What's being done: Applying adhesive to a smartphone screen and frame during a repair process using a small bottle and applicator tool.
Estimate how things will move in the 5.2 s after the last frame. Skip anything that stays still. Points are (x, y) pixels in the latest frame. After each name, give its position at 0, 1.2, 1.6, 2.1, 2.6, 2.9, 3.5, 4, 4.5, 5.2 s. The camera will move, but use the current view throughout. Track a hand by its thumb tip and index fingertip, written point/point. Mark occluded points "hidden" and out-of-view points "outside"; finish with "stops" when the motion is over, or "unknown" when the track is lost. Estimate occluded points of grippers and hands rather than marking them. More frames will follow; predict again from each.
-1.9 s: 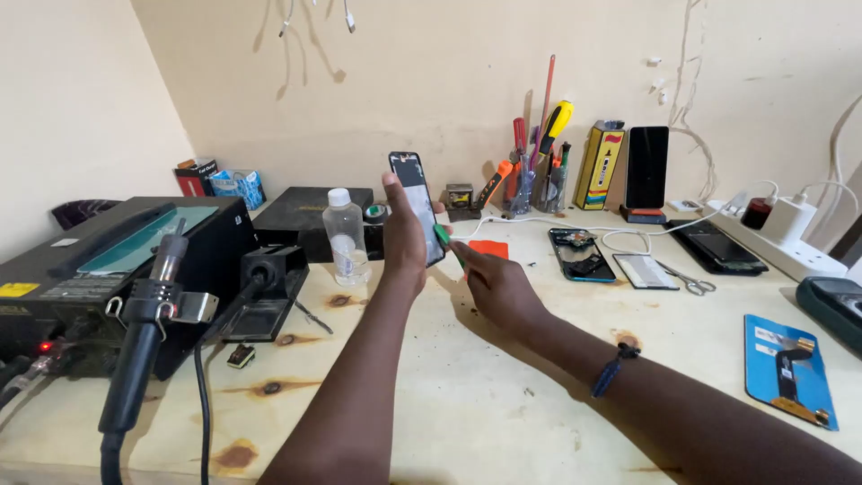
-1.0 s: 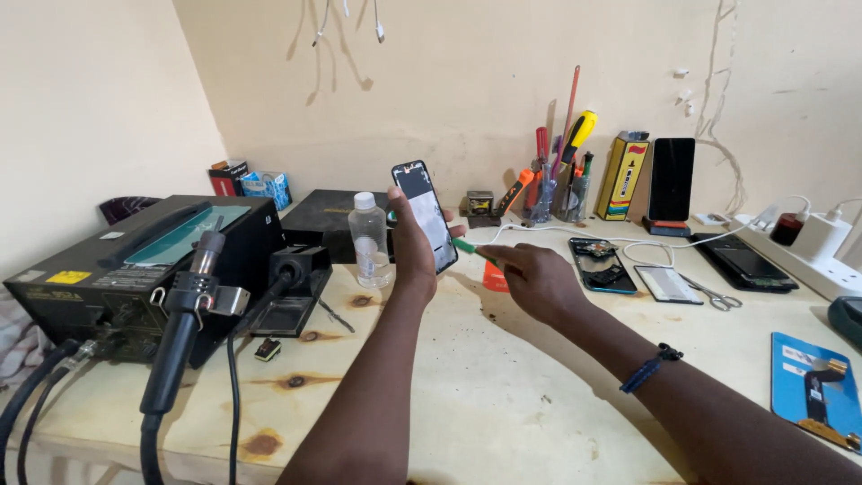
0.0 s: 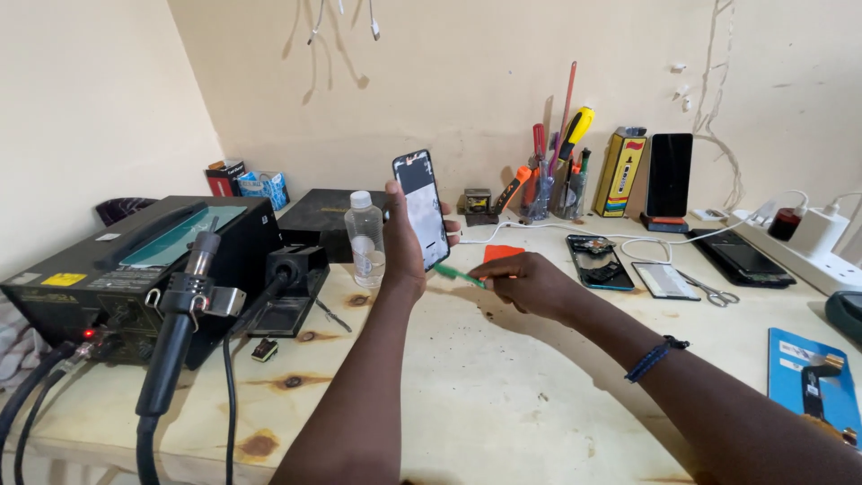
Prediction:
smartphone frame with grey inner plate: (423, 210) (430, 219) (451, 228) (441, 212) (459, 212) (473, 223) (480, 233) (479, 237) (482, 238) (484, 255)
green toothbrush: (469, 279) (476, 261) (484, 246) (532, 245) (530, 239) (542, 224) (535, 222) (530, 214) (543, 210) (529, 216)
left hand: (387, 184)/(436, 187) (394, 194)/(452, 209) (428, 182)/(463, 221) (402, 178)/(462, 189) (426, 174)/(488, 187) (438, 180)/(502, 203) (453, 187)/(514, 212) (458, 191)/(511, 209) (460, 192)/(508, 213) (485, 212)/(511, 229)
right hand: (496, 283)/(474, 275) (496, 276)/(473, 251) (501, 266)/(479, 239) (521, 249)/(519, 254) (524, 264)/(520, 256) (533, 242)/(521, 248) (527, 232)/(514, 248) (533, 218)/(522, 223) (548, 215)/(536, 221) (534, 228)/(523, 202)

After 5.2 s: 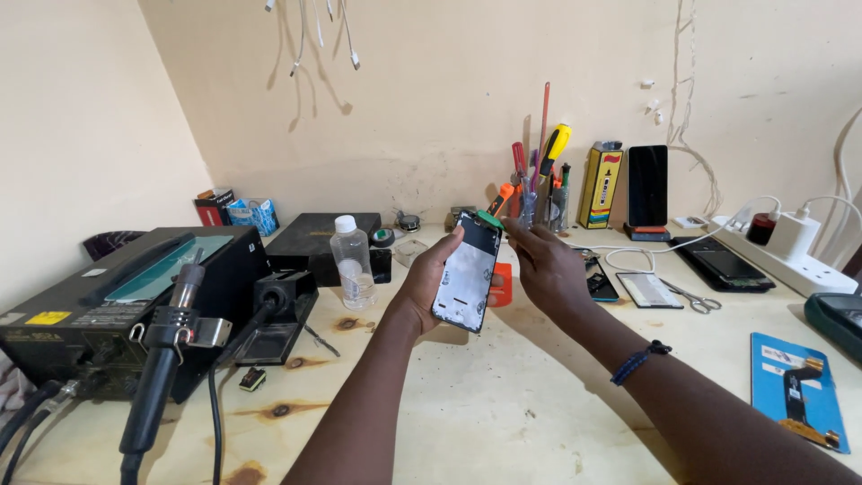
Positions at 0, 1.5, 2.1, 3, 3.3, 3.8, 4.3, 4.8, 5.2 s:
smartphone frame with grey inner plate: (467, 272) (442, 259) (454, 268) (454, 264) (445, 258) (427, 257) (415, 254) (425, 266) (428, 270)
green toothbrush: (509, 232) (512, 241) (515, 235) (523, 230) (515, 236) (576, 214) (570, 226) (517, 229) (505, 236)
left hand: (465, 230)/(493, 245) (439, 227)/(461, 230) (461, 237)/(461, 210) (462, 231)/(455, 199) (450, 226)/(444, 196) (393, 209)/(431, 214) (388, 201)/(412, 211) (402, 212)/(424, 229) (408, 217)/(426, 233)
right hand: (515, 243)/(502, 218) (519, 254)/(503, 235) (518, 242)/(511, 245) (528, 241)/(521, 235) (520, 248)/(515, 248) (579, 221)/(571, 236) (569, 237)/(571, 243) (513, 241)/(520, 248) (504, 244)/(514, 246)

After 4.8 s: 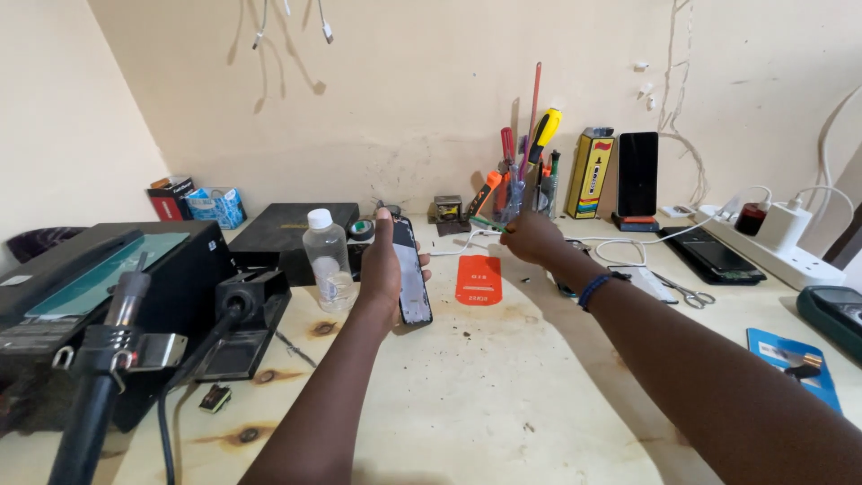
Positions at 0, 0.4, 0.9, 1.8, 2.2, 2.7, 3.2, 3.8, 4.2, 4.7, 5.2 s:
smartphone frame with grey inner plate: (409, 269) (413, 274) (409, 272) (399, 270) (399, 271) (394, 275) (405, 273) (460, 299) (467, 300) (455, 291) (455, 292)
green toothbrush: (504, 228) (489, 233) (494, 235) (483, 280) (480, 242) (429, 232) (465, 218) (508, 232) (510, 233) stops
left hand: (384, 212)/(408, 229) (391, 218)/(410, 233) (384, 215)/(408, 231) (375, 210)/(398, 228) (374, 214)/(396, 230) (368, 215)/(396, 240) (377, 214)/(407, 239) (467, 245)/(472, 238) (466, 240)/(472, 242) (463, 241)/(464, 240) (463, 244)/(464, 239)
right hand: (500, 240)/(507, 246) (489, 242)/(498, 243) (485, 249)/(490, 255) (483, 300)/(475, 294) (479, 259)/(474, 263) (431, 252)/(430, 245) (446, 234)/(446, 226) (479, 242)/(481, 228) (481, 244)/(482, 231) (481, 252)/(478, 239) (479, 252)/(478, 241)

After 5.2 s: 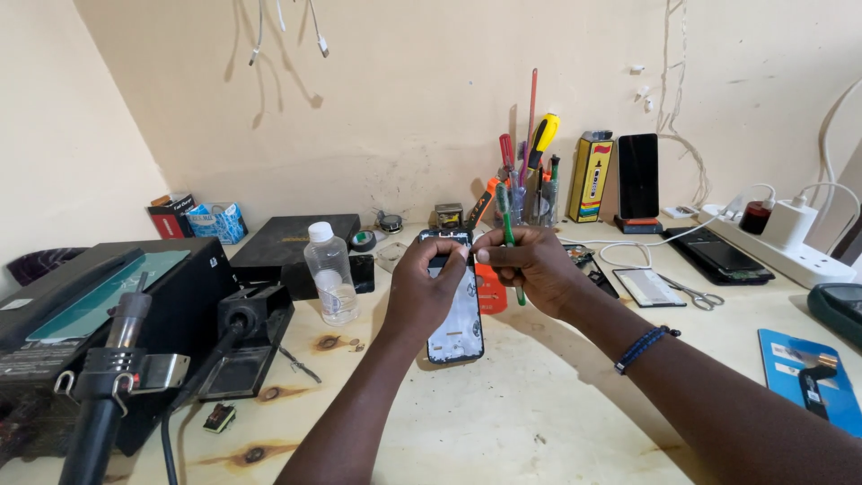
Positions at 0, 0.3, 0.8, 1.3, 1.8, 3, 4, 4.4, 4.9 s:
smartphone frame with grey inner plate: (455, 299) (455, 299) (458, 301) (459, 300) (459, 305) (442, 296) (416, 283) stops
green toothbrush: (510, 242) (512, 240) (509, 242) (507, 242) (513, 238) (469, 260) (463, 311) (459, 318) (487, 269)
left hand: (461, 250)/(462, 245) (458, 249)/(459, 241) (467, 253)/(468, 246) (468, 253)/(465, 248) (445, 241)/(458, 235) (421, 233)/(427, 229) (377, 233)/(388, 229) (390, 233)/(399, 229) (384, 232)/(393, 226)
right hand: (478, 257)/(477, 246) (478, 253)/(478, 246) (476, 257)/(477, 246) (476, 257)/(478, 250) (482, 248)/(482, 243) (465, 258)/(462, 267) (470, 311)/(464, 303) (463, 316)/(457, 307) (492, 277)/(489, 267)

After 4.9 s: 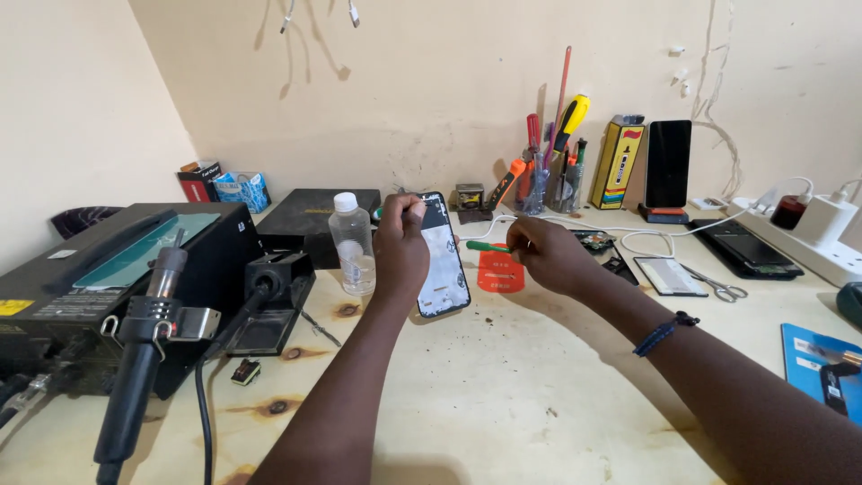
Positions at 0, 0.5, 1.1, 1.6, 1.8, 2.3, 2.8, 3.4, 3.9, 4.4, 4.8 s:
smartphone frame with grey inner plate: (440, 256) (436, 250) (444, 263) (442, 261) (440, 259) (439, 259) (445, 260) (453, 270) (446, 251) (465, 262) (460, 261)
green toothbrush: (509, 249) (499, 264) (498, 253) (496, 267) (493, 291) (493, 286) (495, 255) (499, 241) (514, 225) (487, 229) (521, 231)
left hand: (411, 205)/(419, 200) (401, 201)/(410, 195) (423, 209)/(431, 206) (419, 208)/(429, 204) (418, 206)/(428, 204) (417, 207)/(425, 204) (421, 206)/(431, 203) (430, 216)/(439, 213) (412, 199)/(423, 194) (433, 210)/(442, 203) (420, 212)/(427, 204)
right hand: (514, 257)/(511, 247) (505, 273)/(505, 266) (497, 259)/(495, 253) (501, 271)/(498, 266) (499, 297)/(495, 287) (499, 289)/(495, 282) (493, 263)/(492, 256) (495, 248)/(494, 244) (514, 229)/(510, 240) (477, 228)/(482, 247) (507, 244)/(520, 256)

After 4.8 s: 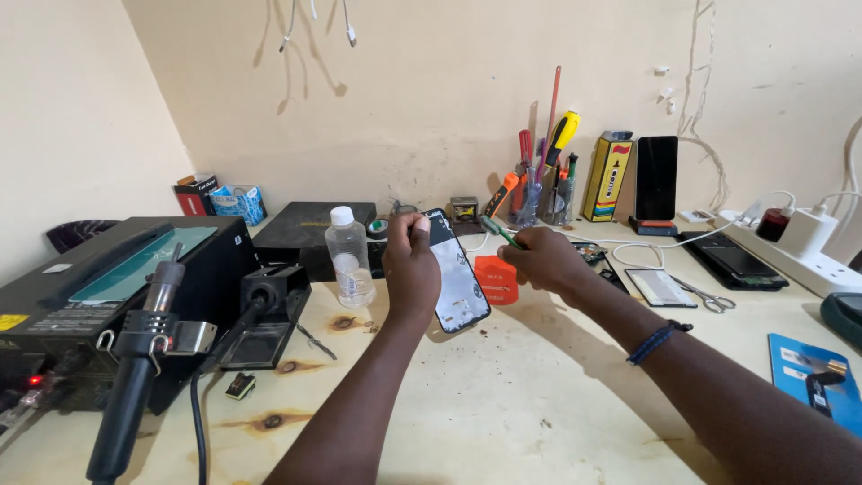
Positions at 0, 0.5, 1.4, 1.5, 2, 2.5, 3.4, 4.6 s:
smartphone frame with grey inner plate: (454, 272) (457, 284) (466, 301) (464, 297) (460, 296) (459, 294) (460, 293) (467, 296)
green toothbrush: (513, 242) (562, 289) stops
clear plastic bottle with white cap: (349, 257) (349, 257) (385, 203) (435, 188) (491, 217) (489, 220) (483, 225) (488, 234)
left hand: (415, 224)/(422, 216) (431, 234)/(435, 229) (442, 231)/(441, 236) (436, 237)/(436, 236) (434, 243)/(430, 237) (425, 248)/(423, 244) (427, 240)/(427, 237) (434, 239)/(442, 241)
right hand: (500, 255)/(513, 267) (527, 274)/(538, 271) (372, 224)/(378, 159) (436, 218)/(413, 158) (514, 230)/(461, 216) (516, 219)/(457, 211) (512, 218)/(452, 223) (517, 227)/(458, 231)

